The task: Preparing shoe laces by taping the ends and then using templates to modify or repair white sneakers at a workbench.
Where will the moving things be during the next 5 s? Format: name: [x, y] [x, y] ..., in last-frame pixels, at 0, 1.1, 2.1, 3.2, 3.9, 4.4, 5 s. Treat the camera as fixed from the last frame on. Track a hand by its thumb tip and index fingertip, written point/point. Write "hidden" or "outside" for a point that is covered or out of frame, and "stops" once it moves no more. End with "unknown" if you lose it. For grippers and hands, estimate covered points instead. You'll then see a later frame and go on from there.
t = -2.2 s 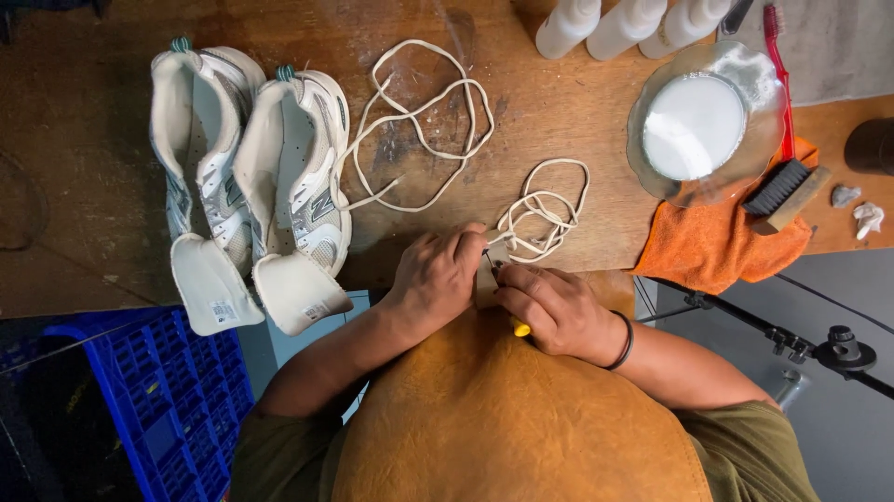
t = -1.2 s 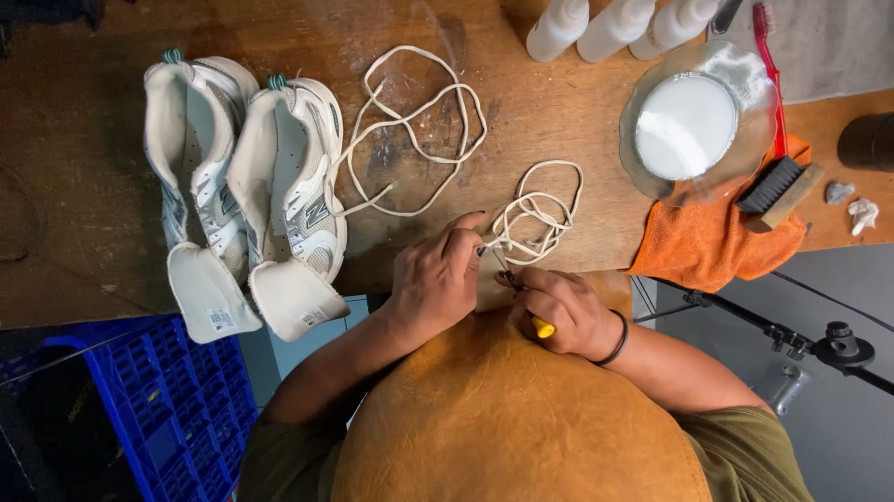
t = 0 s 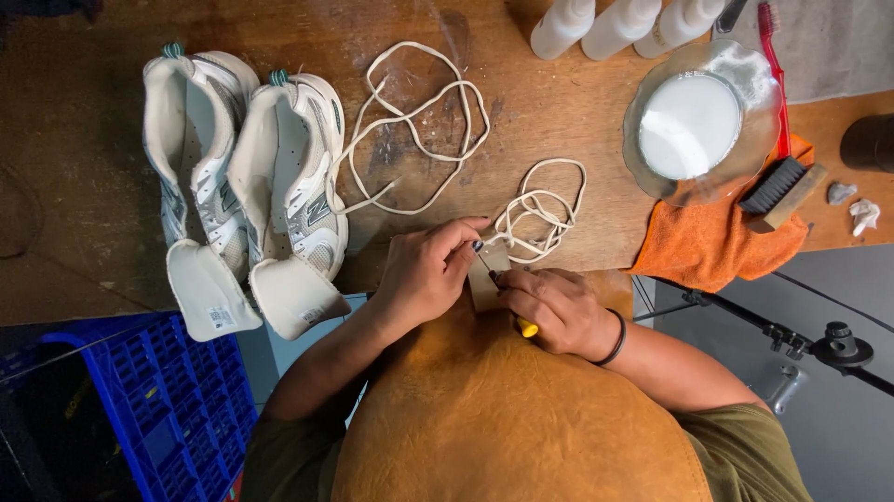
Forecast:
black craft knife with yellow cap: [506, 294] [527, 148] [537, 145] stops
white shoelace: [538, 216] [522, 225] [558, 187] [555, 193] [553, 200] stops
left hand: [472, 236]/[474, 246] [462, 208]/[463, 206] [489, 256]/[495, 247] [492, 266]/[482, 269] [483, 277]/[471, 295] [482, 282]/[475, 307] [491, 277]/[482, 286]
right hand: [522, 324]/[502, 298] [529, 163]/[506, 154] [516, 253]/[513, 250] [509, 269]/[513, 265] [501, 281]/[504, 276] [506, 297]/[509, 288] [511, 292]/[528, 290]

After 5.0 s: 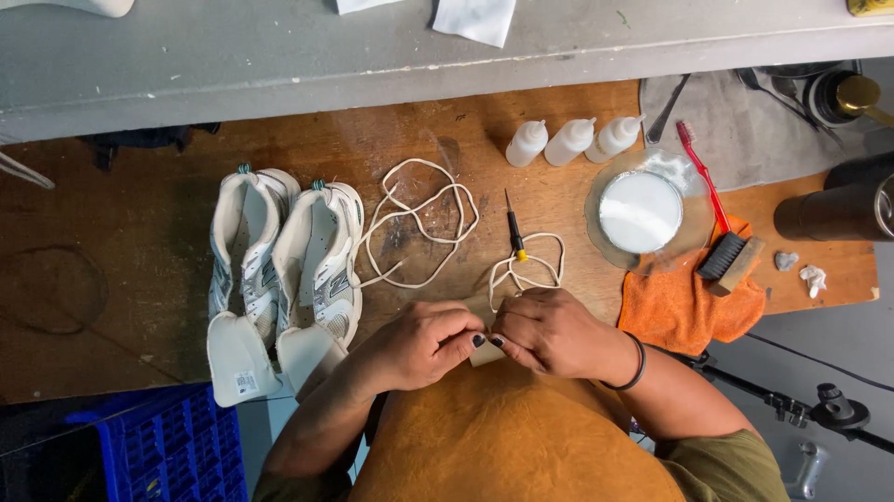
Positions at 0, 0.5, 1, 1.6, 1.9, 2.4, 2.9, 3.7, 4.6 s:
left hand: [479, 329]/[473, 339] [485, 328]/[486, 326] [484, 329]/[481, 330] [474, 333]/[458, 350] [482, 330]/[474, 340] [473, 314]/[482, 312] [466, 317]/[475, 310] [468, 308]/[475, 312] [487, 312]/[495, 307]
right hand: [495, 340]/[512, 341] [498, 332]/[514, 336] [501, 326]/[517, 336] [488, 338]/[498, 340] [492, 334]/[503, 342] [494, 321]/[500, 325] [487, 321]/[496, 324] [484, 316]/[487, 317] [488, 318]/[497, 316]

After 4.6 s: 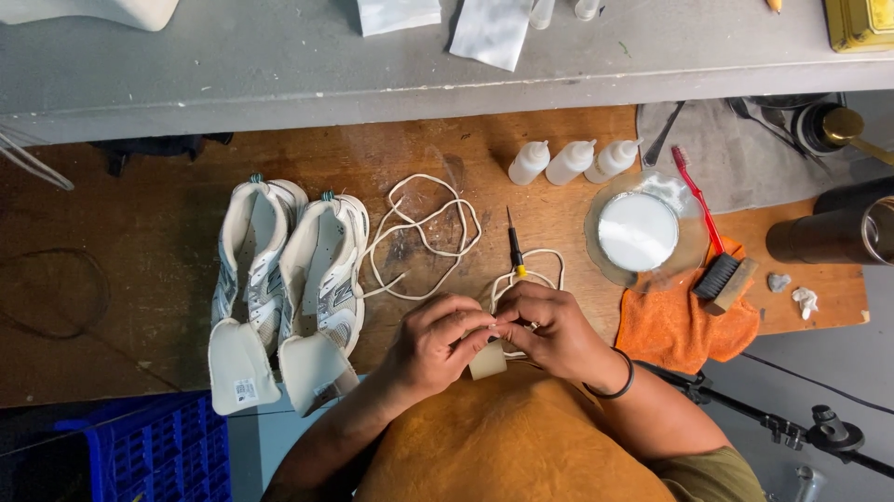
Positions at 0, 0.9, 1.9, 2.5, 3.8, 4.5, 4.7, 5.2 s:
left hand: [489, 323]/[497, 317] [493, 326]/[493, 323] [491, 335]/[484, 332] [493, 333]/[484, 334] [484, 326]/[475, 329] [479, 354]/[476, 353] [483, 350]/[479, 341] [487, 347]/[486, 346]
right hand: [489, 330]/[498, 328] [489, 332]/[490, 337] [491, 335]/[489, 343] [494, 342]/[495, 355] [484, 338]/[481, 328] [485, 358]/[489, 381] [492, 344]/[490, 373] [491, 344]/[494, 367]

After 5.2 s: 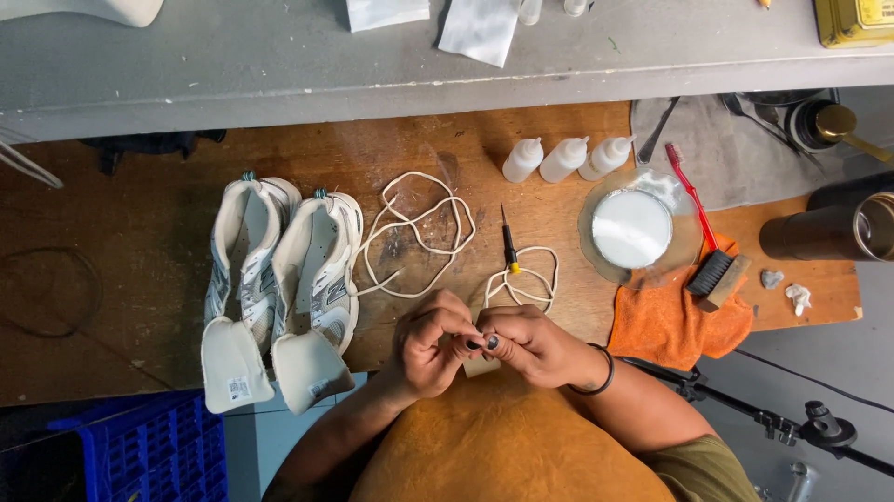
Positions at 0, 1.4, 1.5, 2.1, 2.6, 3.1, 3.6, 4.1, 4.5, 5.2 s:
left hand: [480, 338]/[480, 338] [479, 328]/[476, 330] [474, 328]/[474, 331] [473, 329]/[477, 331] [471, 321]/[475, 330] [480, 317]/[485, 320] [421, 280]/[442, 226] [473, 337]/[467, 255] [356, 328]/[331, 230] [416, 254]/[429, 231]
right hand: [484, 336]/[488, 359] [481, 329]/[477, 343] [481, 331]/[474, 340] [483, 333]/[477, 343] [479, 336]/[476, 345] [478, 327]/[473, 324] [458, 332]/[439, 299] [491, 340]/[457, 242] [432, 369]/[417, 317] [463, 391]/[446, 304]

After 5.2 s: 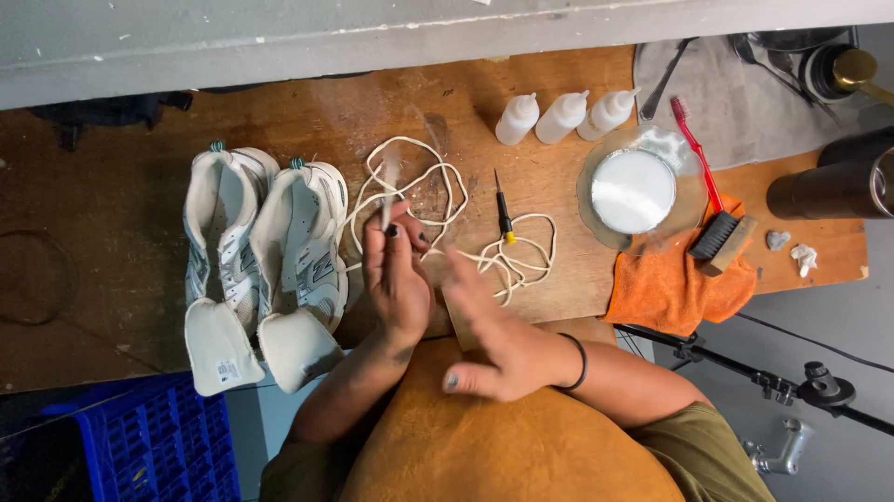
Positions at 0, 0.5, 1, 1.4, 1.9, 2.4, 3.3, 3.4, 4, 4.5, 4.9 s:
white shoelace: [508, 259] [505, 258] [506, 257] [511, 262] [506, 284] [453, 297] [524, 343] [522, 333] [495, 265] [523, 249] [492, 272]
left hand: [400, 235]/[413, 210] [369, 233]/[384, 237] [391, 241]/[409, 239] [441, 272]/[473, 267] [462, 291]/[469, 286] [346, 241]/[367, 215] [265, 233]/[276, 211] [266, 238]/[275, 216] [422, 291]/[443, 270] [425, 323]/[444, 278] [380, 275]/[395, 241]
right hand: [453, 379]/[433, 289] [428, 389]/[381, 337] [438, 401]/[410, 357] [464, 441]/[456, 418] [481, 323]/[471, 293] outside/[876, 501] unknown

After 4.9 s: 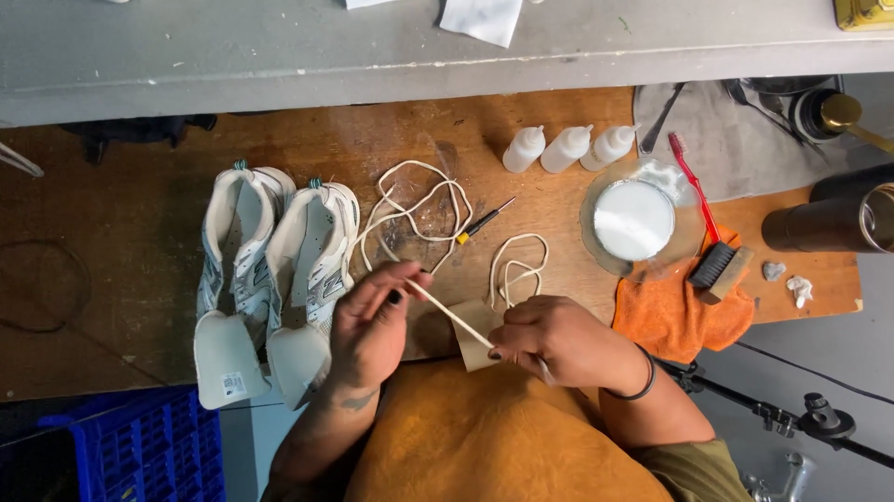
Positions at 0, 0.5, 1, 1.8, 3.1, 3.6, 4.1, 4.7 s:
white shoelace: [503, 293] [481, 259] [521, 254] [506, 261] [507, 263] [506, 265] stops
left hand: [396, 292]/[411, 260] [306, 289]/[270, 257] [467, 297]/[476, 292] [456, 321]/[460, 302] [463, 346]/[472, 331] [467, 360]/[468, 342] [469, 365]/[470, 345] [469, 367]/[472, 353]
right hand: [498, 341]/[502, 349] [512, 259]/[516, 260] [489, 310]/[473, 274] [516, 303]/[516, 298] [506, 324]/[503, 322] [501, 359]/[498, 333] [500, 361]/[495, 341] [502, 361]/[498, 348]

